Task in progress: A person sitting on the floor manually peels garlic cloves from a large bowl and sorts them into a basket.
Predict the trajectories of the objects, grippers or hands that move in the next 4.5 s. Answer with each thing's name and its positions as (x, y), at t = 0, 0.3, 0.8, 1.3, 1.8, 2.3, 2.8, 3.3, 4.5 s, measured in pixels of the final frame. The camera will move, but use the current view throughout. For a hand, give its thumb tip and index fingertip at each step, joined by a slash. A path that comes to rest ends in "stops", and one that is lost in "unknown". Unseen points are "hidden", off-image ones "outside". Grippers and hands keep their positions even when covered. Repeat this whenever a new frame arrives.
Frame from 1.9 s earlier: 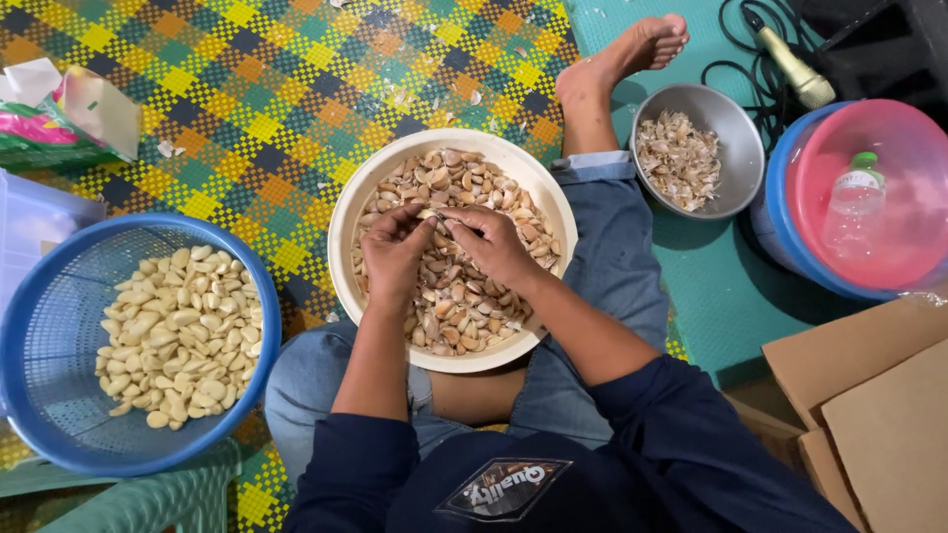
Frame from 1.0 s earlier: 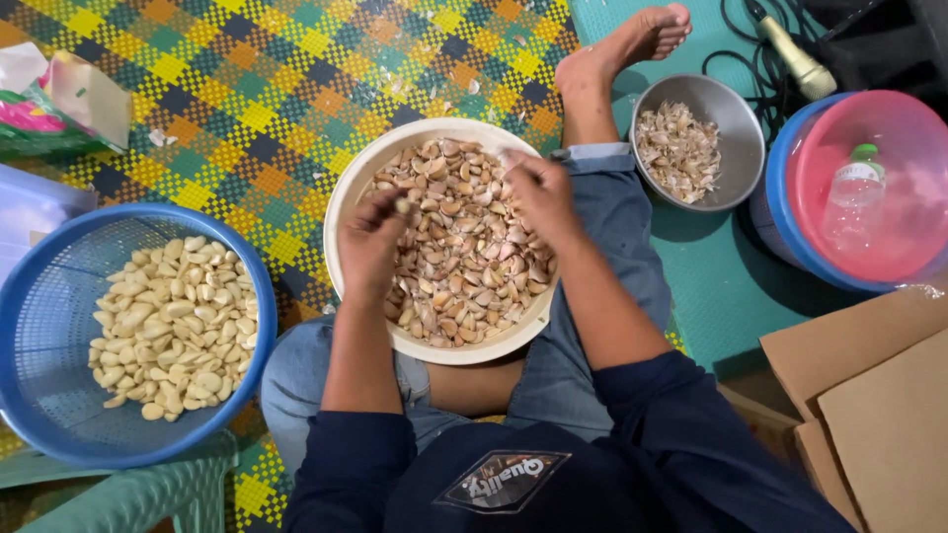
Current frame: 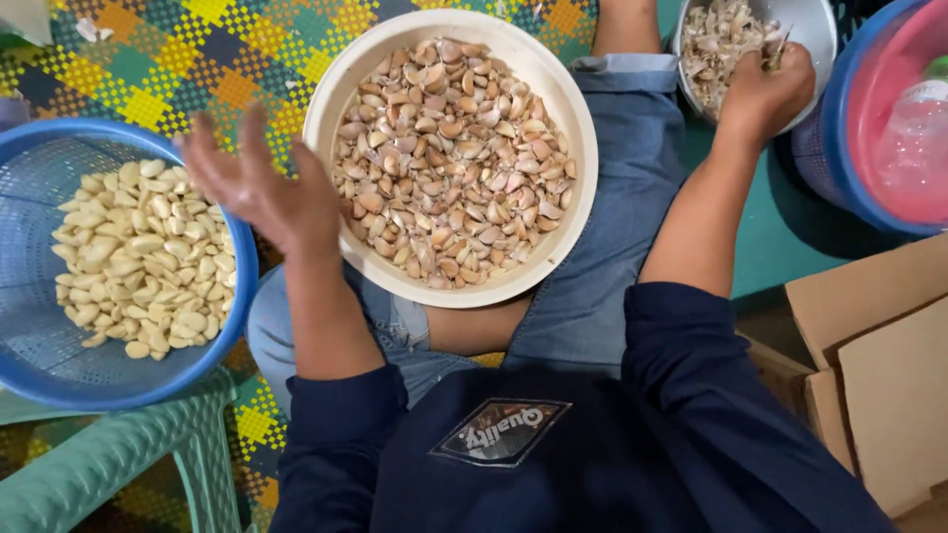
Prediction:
small knife with yellow and red handle: (776, 56) (768, 61) (741, 60) (647, 80) hidden hidden hidden hidden (517, 236)
garlic clove: hidden hidden hidden (439, 155) (462, 148) stops
left hand: (277, 133)/(255, 102) (396, 193)/(402, 179) (413, 216)/(414, 201) (436, 170)/(432, 153) (460, 155)/(452, 141) (469, 165)/(458, 150) (466, 162)/(460, 153) (461, 161)/(464, 157) (459, 155)/(450, 141)
right hand: (757, 51)/(779, 47) (753, 55)/(766, 51) (732, 56)/(736, 36) (623, 67)/(638, 44) (512, 179)/(496, 190) (477, 169)/(470, 144) (471, 168)/(467, 144) (474, 162)/(462, 143) (493, 153)/(484, 140)

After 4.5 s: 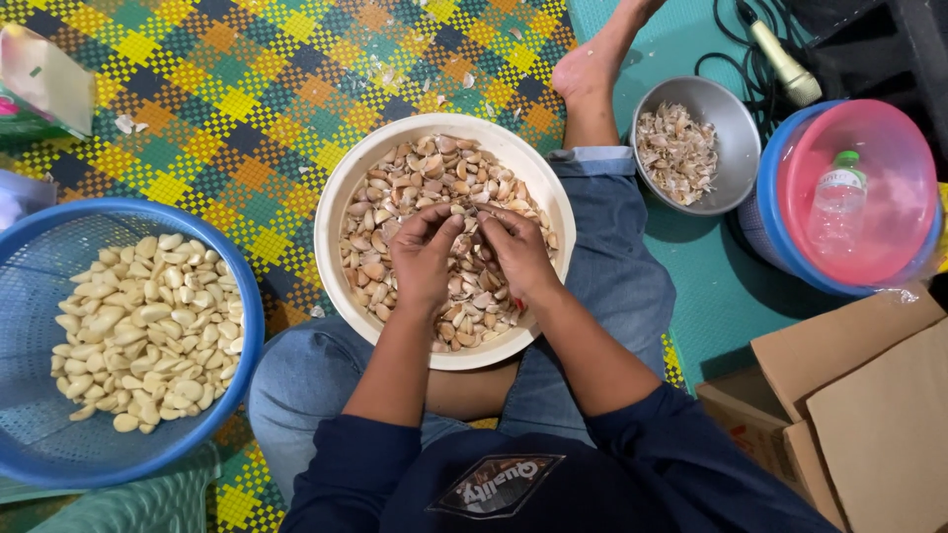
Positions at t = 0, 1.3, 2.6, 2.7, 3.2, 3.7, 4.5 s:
small knife with yellow and red handle: (511, 289) hidden (507, 260) (510, 264) hidden hidden (513, 242)
garlic clove: (461, 215) (463, 224) (462, 230) (462, 231) (476, 202) (462, 214) (449, 205)
left hand: (458, 219)/(450, 207) (458, 232)/(451, 220) (456, 242)/(452, 230) (456, 242)/(452, 230) (435, 213)/(431, 193) (451, 220)/(448, 207) (438, 216)/(436, 203)
right hand: (486, 217)/(478, 206) (485, 226)/(475, 212) (479, 231)/(472, 224) (478, 231)/(472, 225) (488, 210)/(485, 196) (479, 217)/(474, 207) (497, 205)/(492, 195)

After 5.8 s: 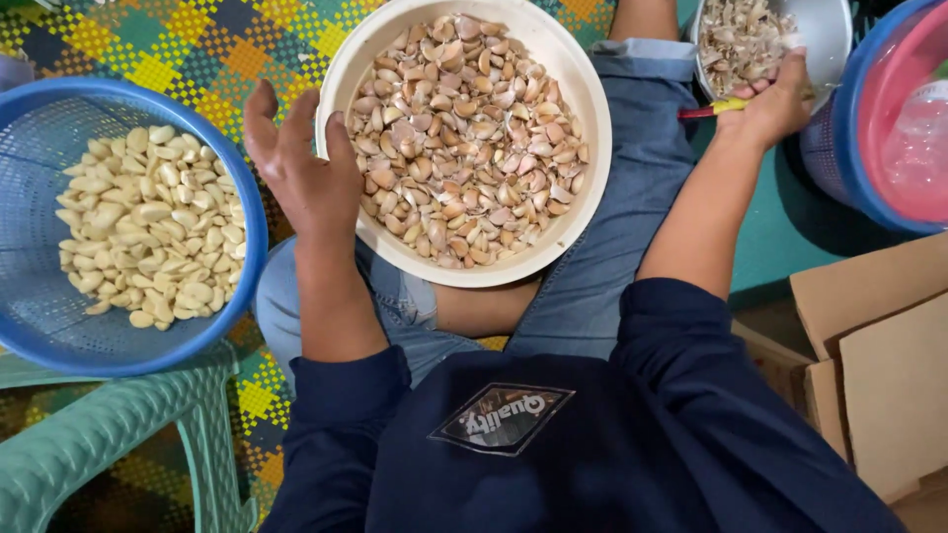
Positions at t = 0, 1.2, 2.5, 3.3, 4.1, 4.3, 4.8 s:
small knife with yellow and red handle: (727, 105) (702, 103) (512, 173) (568, 126) (568, 151) (569, 156) (592, 187)
left hand: (335, 122)/(317, 95) (458, 144)/(463, 136) (366, 100)/(366, 90) (381, 103)/(382, 89) (382, 104)/(386, 91) stops
right hand: (809, 51)/(794, 71) (765, 48)/(761, 52) (480, 117)/(472, 109) (561, 65)/(561, 60) (532, 124)/(538, 116) (529, 133)/(536, 124) (527, 193)/(524, 181)

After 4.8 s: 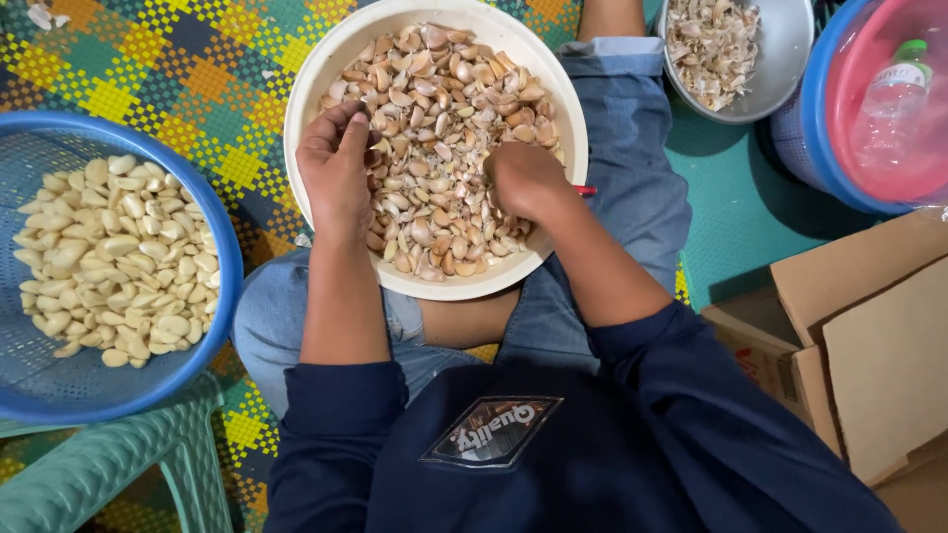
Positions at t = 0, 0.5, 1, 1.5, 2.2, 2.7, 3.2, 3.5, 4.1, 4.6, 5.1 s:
cream bowl of unpeeled garlic: (436, 148) (436, 148) (436, 148) (436, 148) (449, 149) (454, 154) (449, 155) (442, 155) stops
small knife with yellow and red handle: (570, 190) (551, 189) (527, 188) (545, 157) (571, 144) (571, 138) (570, 138) (566, 140) stops
garlic clove: hidden hidden (464, 161) (384, 131) hidden hidden hidden hidden hidden hidden hidden
left hand: (358, 118)/(361, 105) (367, 124)/(369, 111) (474, 178)/(459, 149) (387, 135)/(387, 119) (381, 128)/(332, 88) (425, 146)/(387, 102) (522, 194)/(504, 133) (504, 198)/(509, 154) (380, 135)/(335, 98) (420, 148)/(366, 113) (518, 190)/(497, 133)
right hand: (507, 199)/(503, 186) (496, 185)/(493, 177) (481, 162)/(480, 153) (503, 112)/(509, 108) (544, 83)/(552, 77) (552, 73)/(558, 71) (551, 77)/(555, 71) (545, 78)/(552, 71) (542, 79)/(547, 77) stops

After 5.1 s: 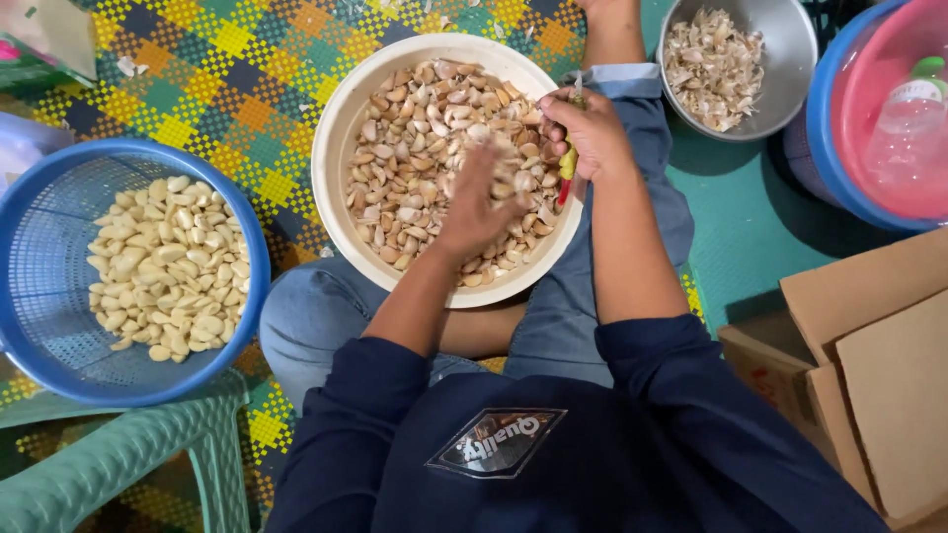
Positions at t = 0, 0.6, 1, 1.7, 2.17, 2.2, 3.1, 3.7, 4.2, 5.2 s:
left hand: (527, 202)/(507, 149) (423, 155)/(417, 128) (395, 157)/(391, 130) (416, 162)/(417, 135) (428, 173)/(427, 157) (429, 172)/(426, 157) (419, 142)/(420, 107) (519, 217)/(535, 179) (446, 164)/(464, 153) (513, 197)/(521, 163)

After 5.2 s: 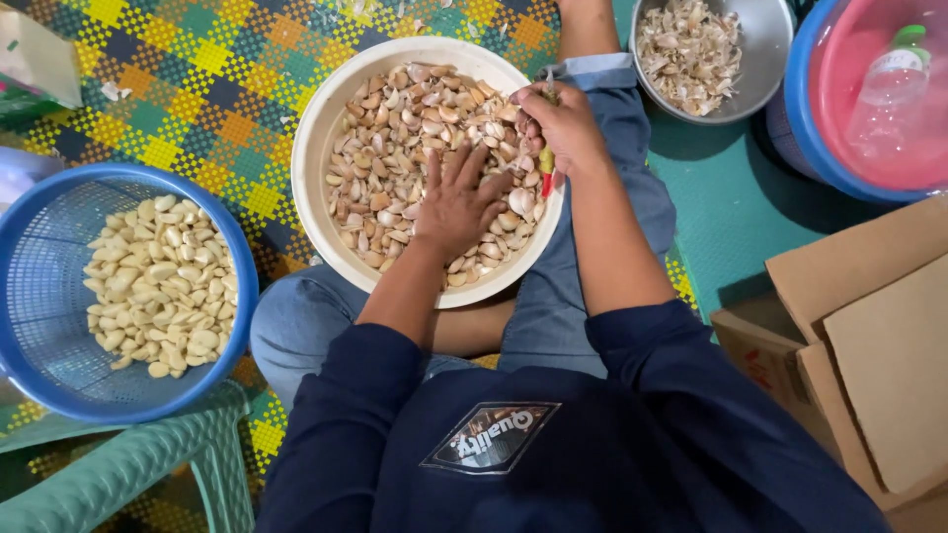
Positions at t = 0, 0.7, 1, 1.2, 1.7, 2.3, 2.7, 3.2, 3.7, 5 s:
cream bowl of unpeeled garlic: (428, 172) (451, 253) (460, 239) (459, 234) (454, 221) (454, 221) (454, 221) (454, 221) (428, 221) (426, 118)
small knife with yellow and red handle: (547, 155) (557, 167) (564, 163) (564, 161) (538, 208) (542, 229) (532, 194) (529, 276) (542, 292) (550, 173)
left hand: (501, 205)/(507, 172) (439, 174)/(430, 153) (402, 164)/(403, 144) (401, 159)/(407, 143) (445, 165)/(414, 146) (433, 164)/(416, 147) (414, 168)/(402, 149) (393, 201)/(387, 178) (349, 202)/(326, 180) (484, 262)/(475, 258)
right hand: (523, 94)/(520, 99) (539, 92)/(538, 104) (554, 90)/(549, 94) (558, 89)/(551, 93) (500, 151)/(504, 152) (486, 181)/(487, 161) (505, 141)/(508, 123) (489, 294)/(480, 270) (474, 292)/(482, 286) (532, 112)/(528, 107)

